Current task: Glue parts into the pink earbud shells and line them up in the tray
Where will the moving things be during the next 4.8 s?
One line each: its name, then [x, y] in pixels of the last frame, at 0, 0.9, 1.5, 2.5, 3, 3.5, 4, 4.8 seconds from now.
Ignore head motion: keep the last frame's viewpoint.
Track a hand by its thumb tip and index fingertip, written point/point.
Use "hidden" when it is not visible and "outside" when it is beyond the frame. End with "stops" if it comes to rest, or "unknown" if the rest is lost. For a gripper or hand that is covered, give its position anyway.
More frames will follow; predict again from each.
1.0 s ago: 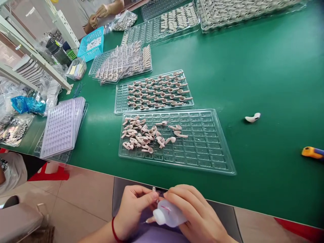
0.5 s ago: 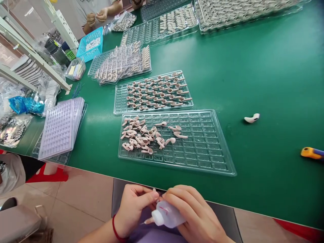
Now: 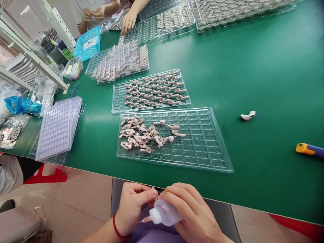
translucent glue bottle: [166, 213] [156, 140] [181, 132] [188, 146] [188, 189] [187, 194] [189, 199] [194, 207]
pink earbud shell: [153, 192] [120, 110] hidden hidden hidden hidden hidden hidden
pink earbud shell: hidden hidden hidden [156, 154] [147, 182] [162, 194] [164, 201] [166, 204]
pink earbud shell: hidden hidden [163, 141] [173, 151] [177, 156] stops
pink earbud shell: hidden hidden [160, 133] [165, 147] stops
left hand: [159, 192]/[158, 198] [121, 111]/[122, 109] [125, 109]/[127, 109] [153, 156]/[156, 158] [151, 187]/[151, 187] [163, 199]/[166, 197] [167, 206]/[173, 203] [170, 212]/[176, 209]
right hand: [171, 198]/[160, 197] [160, 141]/[155, 138] [164, 138]/[165, 133] [175, 151]/[175, 142] [183, 196]/[185, 176] [170, 198]/[173, 186] [168, 200]/[174, 190] [172, 206]/[177, 196]

